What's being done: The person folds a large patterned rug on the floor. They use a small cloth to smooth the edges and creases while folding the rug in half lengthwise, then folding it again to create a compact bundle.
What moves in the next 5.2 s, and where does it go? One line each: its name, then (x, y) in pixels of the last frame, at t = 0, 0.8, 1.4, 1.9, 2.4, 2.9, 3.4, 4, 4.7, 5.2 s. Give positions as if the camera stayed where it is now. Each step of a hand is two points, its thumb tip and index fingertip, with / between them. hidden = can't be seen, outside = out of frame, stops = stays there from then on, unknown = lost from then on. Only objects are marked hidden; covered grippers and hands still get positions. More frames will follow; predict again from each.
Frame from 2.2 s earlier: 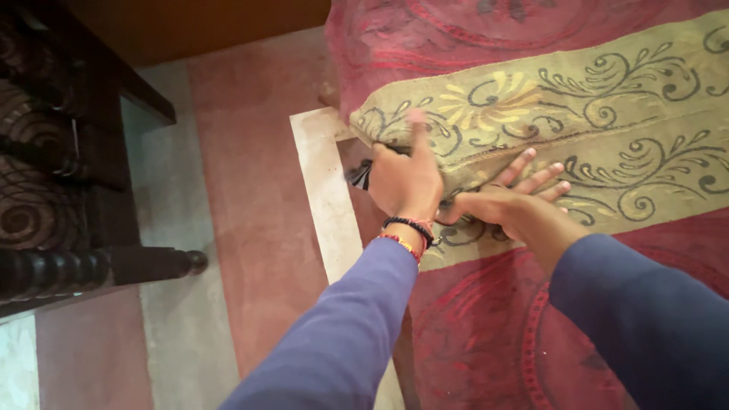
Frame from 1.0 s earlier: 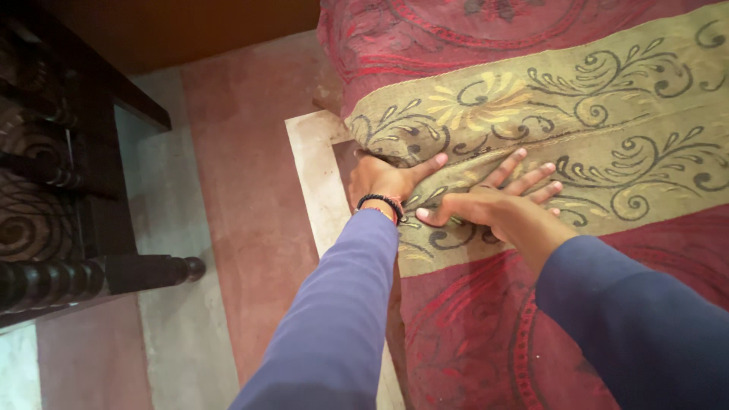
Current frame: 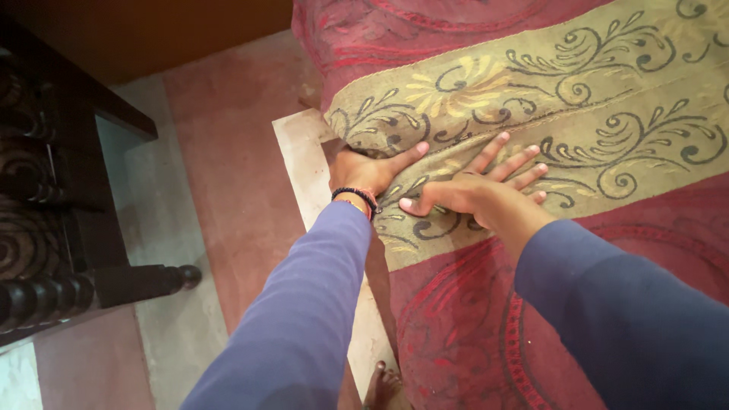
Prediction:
black and white striped cloth: hidden hidden hidden (366, 163) (362, 222) (334, 122) (338, 121) (313, 70) outside outside
left hand: (426, 151)/(371, 147) (425, 151)/(380, 152) (423, 149)/(380, 153) (422, 156)/(374, 171) (410, 148)/(367, 164) (337, 89)/(352, 114) (318, 71)/(324, 92) (318, 45)/(324, 76) outside outside
right hand: (406, 206)/(518, 131) (408, 210)/(515, 133) (407, 208)/(517, 132) (405, 207)/(518, 134) (409, 211)/(503, 138) (433, 44)/(508, 81) (425, 80)/(544, 50) stops

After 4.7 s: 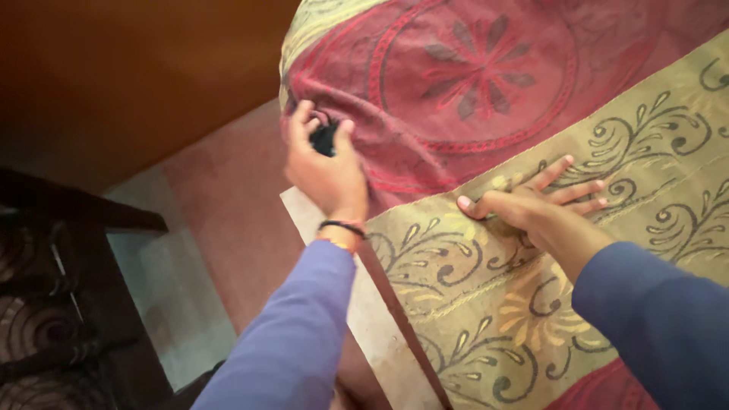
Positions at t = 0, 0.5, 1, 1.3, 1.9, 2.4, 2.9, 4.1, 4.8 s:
black and white striped cloth: (323, 138) (268, 114) (352, 112) (346, 108) (339, 108) (335, 54) outside outside outside
left hand: (344, 126)/(314, 109) (353, 55)/(348, 48) (456, 161)/(448, 112) (451, 183)/(454, 111) (454, 151)/(400, 73) (373, 75)/(374, 18) (457, 10)/outside outside outside
right hand: (460, 203)/(583, 156) (460, 202)/(585, 154) (460, 205)/(583, 156) (463, 204)/(581, 161) (458, 199)/(571, 167) (516, 100)/(635, 94) (490, 89)/(601, 59) outside/(576, 9) outside/(575, 5)

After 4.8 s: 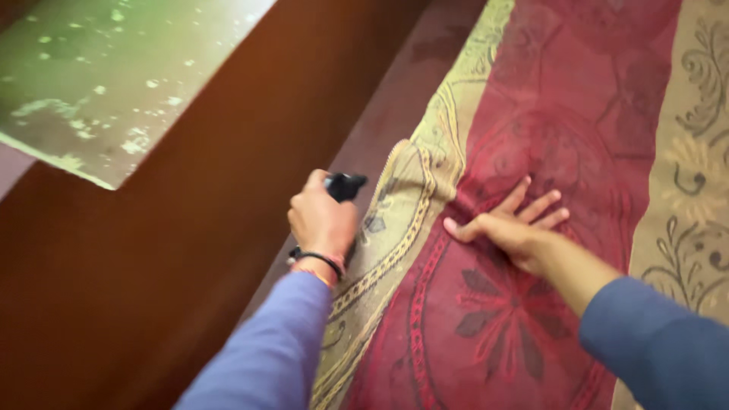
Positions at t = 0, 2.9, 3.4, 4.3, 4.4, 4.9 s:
black and white striped cloth: (343, 187) hidden hidden (375, 185) (373, 186) (387, 168)
right hand: (445, 219)/(536, 181) (454, 251)/(497, 226) (435, 213)/(535, 184) (438, 204)/(535, 185) (438, 205)/(535, 184) (434, 216)/(533, 185)

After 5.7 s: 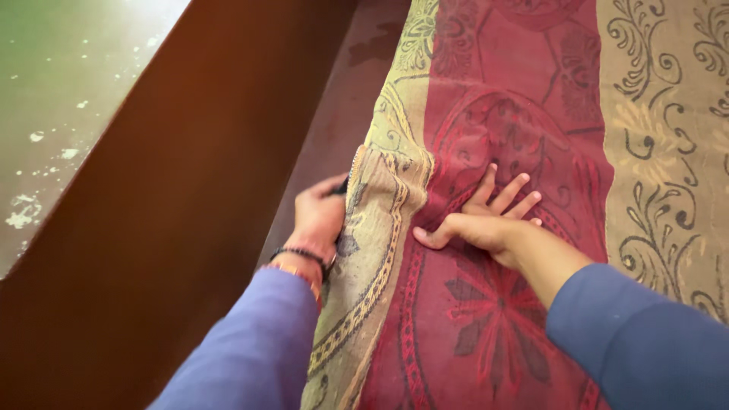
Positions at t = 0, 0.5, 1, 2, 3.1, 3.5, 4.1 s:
black and white striped cloth: (339, 188) (333, 181) (359, 173) hidden hidden hidden hidden
left hand: (357, 193)/(357, 174) (397, 160)/(403, 142) (407, 152)/(410, 118) (392, 60)/(398, 74) (420, 63)/(409, 67) (425, 65)/(410, 70) (419, 59)/(405, 61)
right hand: (415, 232)/(507, 167) (424, 241)/(482, 192) (429, 241)/(508, 166) (435, 92)/(520, 64) (434, 92)/(520, 62) (434, 89)/(524, 62) (436, 98)/(519, 77)

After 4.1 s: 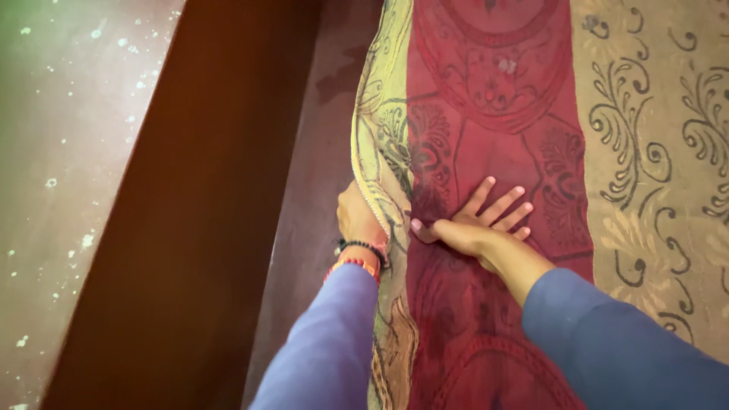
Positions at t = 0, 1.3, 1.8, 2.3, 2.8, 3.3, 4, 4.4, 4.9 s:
black and white striped cloth: hidden (557, 359) outside outside outside outside outside outside outside
left hand: (389, 194)/(374, 190) (565, 341)/(546, 294) outside/(509, 321) outside/(520, 342) outside outside outside outside outside
right hand: (412, 227)/(497, 187) (611, 357)/(602, 328) outside outside outside outside outside outside outside

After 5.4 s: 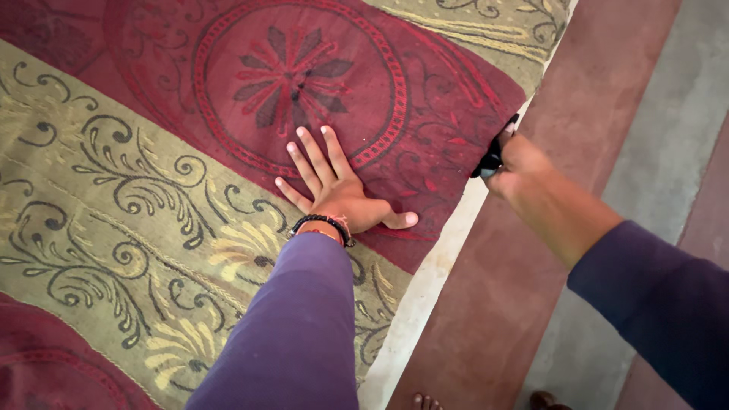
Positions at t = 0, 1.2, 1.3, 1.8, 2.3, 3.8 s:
black and white striped cloth: (492, 156) (499, 156) (500, 149) (531, 90) (552, 52) (556, 25)
left hand: (417, 223)/(316, 126) (418, 219)/(317, 122) (417, 216)/(319, 126) (459, 9)/outside outside (523, 5)/outside
right hand: (499, 127)/(487, 120) (486, 149)/(482, 137) (489, 141)/(486, 128) (540, 70)/(542, 56) (573, 31)/(560, 38) outside

